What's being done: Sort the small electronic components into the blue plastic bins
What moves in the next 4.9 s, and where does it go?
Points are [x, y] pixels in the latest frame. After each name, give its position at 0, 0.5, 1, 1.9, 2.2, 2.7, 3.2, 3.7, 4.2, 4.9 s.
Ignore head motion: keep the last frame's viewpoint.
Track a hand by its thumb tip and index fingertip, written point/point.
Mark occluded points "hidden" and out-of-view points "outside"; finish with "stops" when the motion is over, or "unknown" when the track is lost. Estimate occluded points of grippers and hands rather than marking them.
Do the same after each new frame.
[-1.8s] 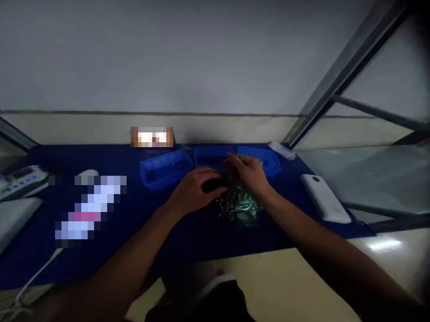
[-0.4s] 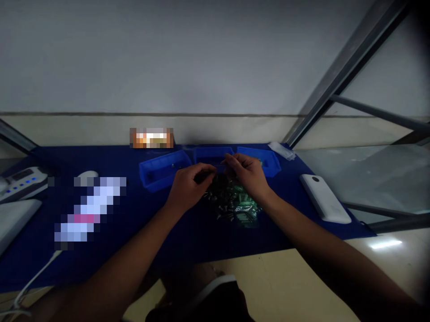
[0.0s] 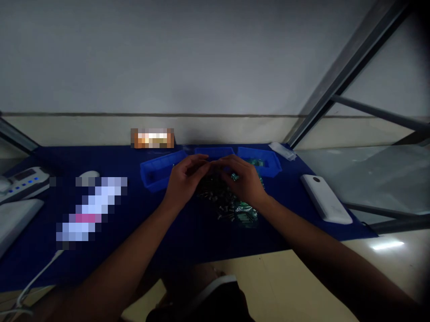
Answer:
bunch of small black wire-lead components: [216, 163] [215, 163] [215, 163] [216, 165] [218, 165] [213, 166] [216, 168] [226, 158] [230, 152] [230, 155]
left hand: [211, 165]/[209, 158] [212, 166]/[213, 161] [214, 170]/[213, 162] [215, 171]/[212, 164] [213, 168]/[216, 165] [211, 172]/[210, 171] [213, 169]/[211, 163] [218, 181]/[223, 178] [224, 194]/[228, 188] [213, 184]/[221, 183]
right hand: [221, 170]/[212, 164] [220, 170]/[215, 164] [224, 170]/[212, 168] [222, 174]/[215, 163] [222, 170]/[219, 164] [223, 171]/[213, 165] [220, 173]/[215, 171] [228, 155]/[221, 156] [230, 150]/[224, 156] [232, 151]/[227, 164]

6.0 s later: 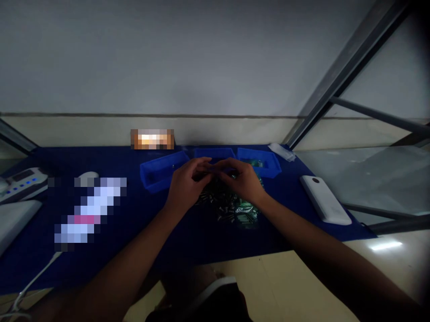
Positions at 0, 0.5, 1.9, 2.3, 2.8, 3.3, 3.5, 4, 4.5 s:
bunch of small black wire-lead components: [214, 168] [215, 166] [217, 167] [213, 166] [211, 166] [215, 166] [217, 167] [227, 160] [224, 162]
left hand: [211, 175]/[212, 160] [213, 171]/[216, 164] [214, 172]/[218, 164] [211, 169]/[212, 162] [207, 172]/[212, 169] [215, 171]/[213, 165] [214, 169]/[211, 161] [222, 184]/[226, 181] [229, 202]/[231, 198]
right hand: [217, 171]/[214, 167] [218, 175]/[214, 167] [221, 171]/[218, 170] [218, 175]/[212, 168] [220, 172]/[210, 165] [220, 172]/[213, 168] [219, 171]/[214, 169] [226, 159]/[229, 169] [222, 162]/[226, 170]

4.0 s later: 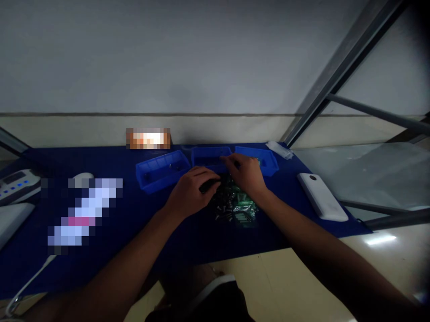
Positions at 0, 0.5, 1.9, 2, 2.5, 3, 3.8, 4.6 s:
bunch of small black wire-lead components: [224, 158] [221, 161] [210, 167] [211, 167] [214, 165] [209, 164] [219, 160] [222, 161]
left hand: [219, 183]/[224, 180] [227, 201]/[229, 197] [207, 171]/[209, 167] [208, 170]/[209, 166] [210, 170]/[215, 165] [208, 172]/[208, 167] [207, 170]/[212, 168] [223, 197]/[232, 194]
right hand: [223, 158]/[227, 168] [219, 161]/[223, 169] [219, 172]/[211, 169] [218, 173]/[211, 170] [219, 170]/[216, 166] [221, 171]/[208, 164] [221, 160]/[217, 164] [220, 159]/[221, 171]

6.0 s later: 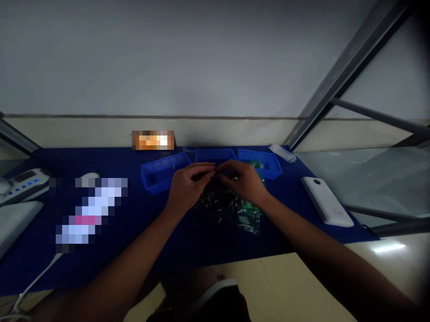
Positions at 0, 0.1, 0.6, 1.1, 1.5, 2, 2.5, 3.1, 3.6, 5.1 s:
small black electronic component: hidden hidden hidden hidden hidden hidden hidden hidden [208, 189] [216, 169]
left hand: [213, 172]/[217, 169] [215, 172]/[216, 169] [214, 170]/[214, 169] [213, 175]/[216, 170] [213, 179]/[215, 172] [214, 172]/[213, 168] [214, 173]/[215, 166] [181, 160]/[190, 154] [202, 175]/[213, 175] [215, 172]/[218, 171]
right hand: [219, 175]/[216, 171] [220, 175]/[217, 171] [222, 171]/[217, 166] [222, 175]/[213, 171] [217, 175]/[216, 171] [220, 171]/[222, 166] [221, 173]/[222, 167] [220, 176]/[215, 172] [212, 201]/[207, 200] [221, 174]/[218, 170]

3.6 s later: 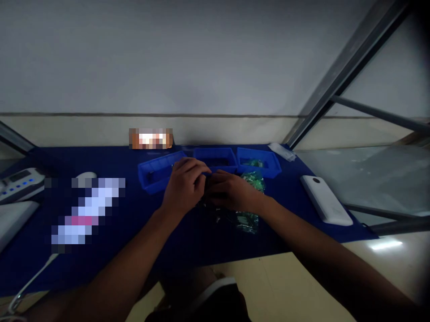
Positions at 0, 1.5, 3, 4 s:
small black electronic component: [207, 188] [215, 168] [189, 161] hidden
left hand: [200, 174]/[211, 174] [214, 171]/[216, 170] [189, 164]/[193, 159] [192, 165]/[187, 170]
right hand: [210, 200]/[206, 199] [220, 173]/[217, 169] [217, 173]/[215, 171] [210, 189]/[207, 184]

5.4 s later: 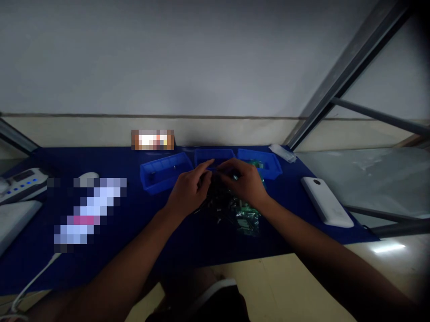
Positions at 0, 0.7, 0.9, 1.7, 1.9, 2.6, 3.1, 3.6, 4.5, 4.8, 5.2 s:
small black electronic component: [215, 173] [212, 174] [212, 171] [213, 170] [216, 168] [212, 167] [212, 168] [214, 168] [209, 168] stops
left hand: [212, 175]/[216, 160] [207, 178]/[214, 178] [210, 176]/[213, 174] [210, 170]/[214, 161] [215, 172]/[217, 167] [212, 174]/[210, 170] [211, 169]/[208, 166] [213, 172]/[213, 168] stops
right hand: [220, 174]/[217, 169] [221, 174]/[213, 171] [220, 176]/[213, 171] [222, 173]/[218, 168] [221, 174]/[216, 169] [222, 172]/[212, 164] [220, 175]/[212, 172] [223, 165]/[217, 169] [206, 207]/[195, 209] [209, 195]/[202, 197] [216, 176]/[214, 172]

